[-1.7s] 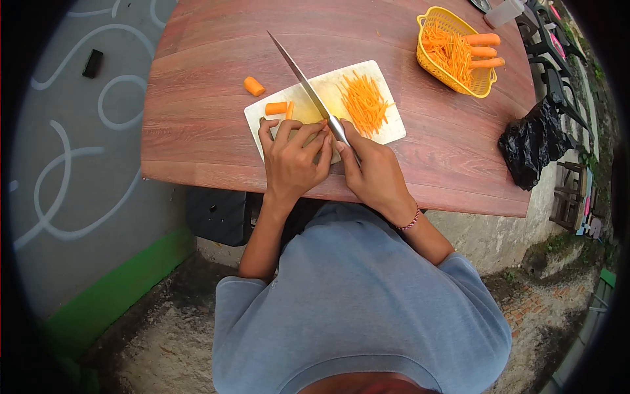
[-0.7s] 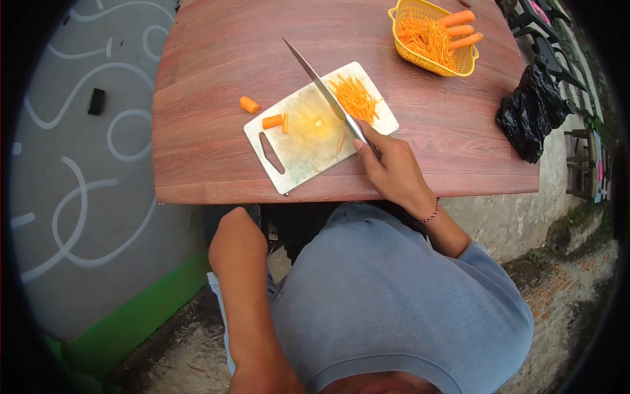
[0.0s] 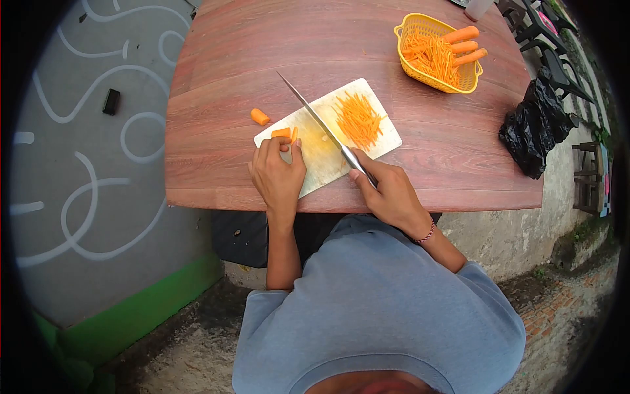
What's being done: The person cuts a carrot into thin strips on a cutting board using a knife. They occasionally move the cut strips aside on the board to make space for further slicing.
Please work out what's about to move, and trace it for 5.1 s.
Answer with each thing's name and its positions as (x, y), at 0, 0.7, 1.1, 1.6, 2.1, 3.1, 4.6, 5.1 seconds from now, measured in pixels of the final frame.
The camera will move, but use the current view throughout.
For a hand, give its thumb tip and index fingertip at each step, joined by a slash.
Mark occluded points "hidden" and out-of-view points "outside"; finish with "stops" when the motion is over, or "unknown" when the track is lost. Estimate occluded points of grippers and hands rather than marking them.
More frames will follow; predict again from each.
large kitchen knife: (326, 130) (329, 147) (345, 118) (331, 123) (344, 127) (321, 130) (318, 128) (314, 126)
thin carrot slab: (294, 135) (315, 148) (315, 150) (316, 148) (317, 146) (327, 143) stops
left hand: (296, 143)/(287, 143) (321, 160)/(310, 147) (326, 156)/(315, 134) (368, 160)/(357, 125) (308, 156)/(306, 135) (325, 154)/(322, 147) stops
right hand: (354, 175)/(354, 150) (364, 193)/(357, 171) (373, 163)/(369, 138) (379, 174)/(371, 149) (380, 182)/(375, 152) (361, 183)/(353, 158) (353, 180)/(345, 151) (341, 176)/(332, 145)

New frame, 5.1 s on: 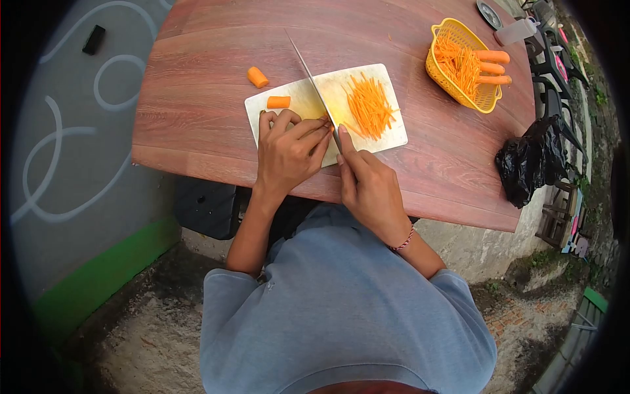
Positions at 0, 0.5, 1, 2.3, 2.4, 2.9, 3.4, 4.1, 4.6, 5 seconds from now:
large kitchen knife: (323, 102) (337, 97) (328, 109) (329, 108) (327, 104) (335, 100) (327, 113) (325, 113) (323, 118) (327, 120)
left hand: (329, 136)/(327, 127) (328, 136)/(326, 127) (328, 135)/(325, 129) (325, 152)/(327, 135) (326, 151)/(329, 133) (328, 152)/(328, 134) (327, 152)/(328, 135) (326, 152)/(327, 134) (325, 153)/(325, 140) (324, 153)/(325, 140)
right hand: (341, 164)/(339, 129) (358, 161)/(358, 129) (351, 175)/(349, 140) (348, 163)/(348, 129) (347, 156)/(346, 124) (357, 158)/(356, 128) (353, 178)/(350, 144) (348, 181)/(346, 148) (342, 185)/(341, 150) (342, 190)/(342, 153)

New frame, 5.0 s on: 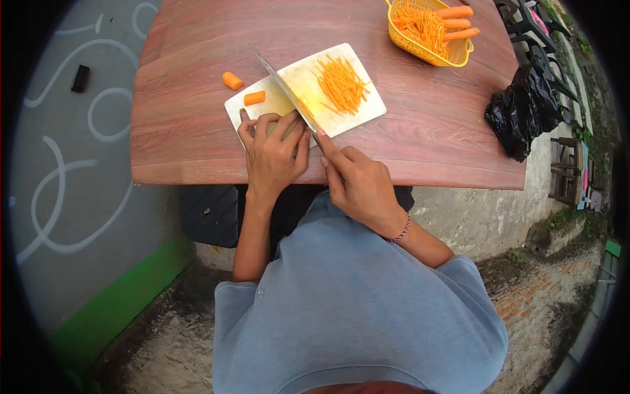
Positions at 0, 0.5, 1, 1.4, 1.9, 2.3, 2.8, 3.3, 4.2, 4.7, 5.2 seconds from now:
large kitchen knife: (297, 102) (295, 96) (307, 81) (303, 95) (303, 98) (300, 102) (300, 104) (300, 100) (306, 99) stops
right hand: (326, 167)/(318, 130) (322, 161)/(315, 125) (331, 122)/(324, 93) (336, 144)/(329, 114) (336, 152)/(329, 121) (332, 154)/(325, 122) (326, 159)/(320, 128) (326, 162)/(321, 126) (328, 158)/(328, 123) (333, 158)/(331, 127) (329, 167)/(328, 127)

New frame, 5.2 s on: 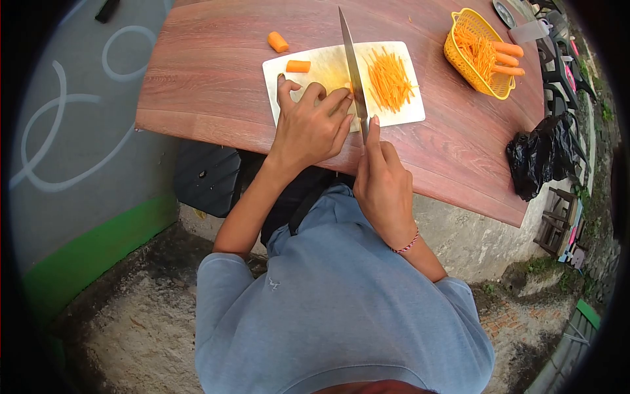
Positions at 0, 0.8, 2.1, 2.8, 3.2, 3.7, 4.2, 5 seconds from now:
large kitchen knife: (356, 86) (362, 62) (371, 80) (354, 77) (350, 78) (348, 76) (344, 63) (348, 76)
short carrot chunk: (298, 66) (298, 66) (300, 66) (341, 84) stops
left hand: (347, 117)/(348, 99) (347, 118)/(348, 99) (307, 74)/(297, 55) (335, 96)/(338, 81) (338, 98)/(339, 86) stops
right hand: (362, 158)/(373, 117) (381, 112)/(381, 88) (393, 141)/(396, 111) (379, 137)/(378, 111) (373, 139)/(372, 113) (367, 140)/(371, 111) (361, 113)/(363, 91) (368, 132)/(368, 107)

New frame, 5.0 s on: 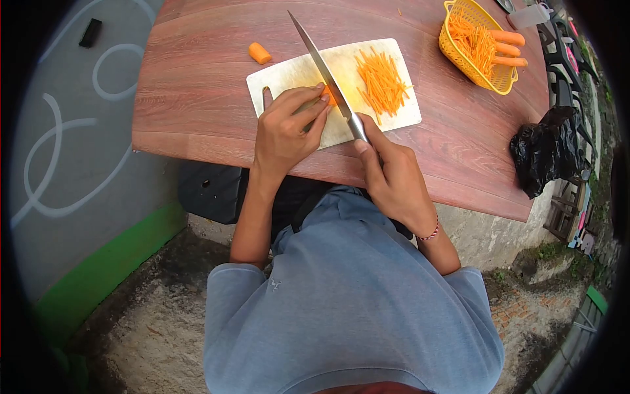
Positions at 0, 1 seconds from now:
large kitchen knife: (333, 87) (324, 76)
right hand: (358, 146)/(357, 117) (348, 133)/(348, 106)

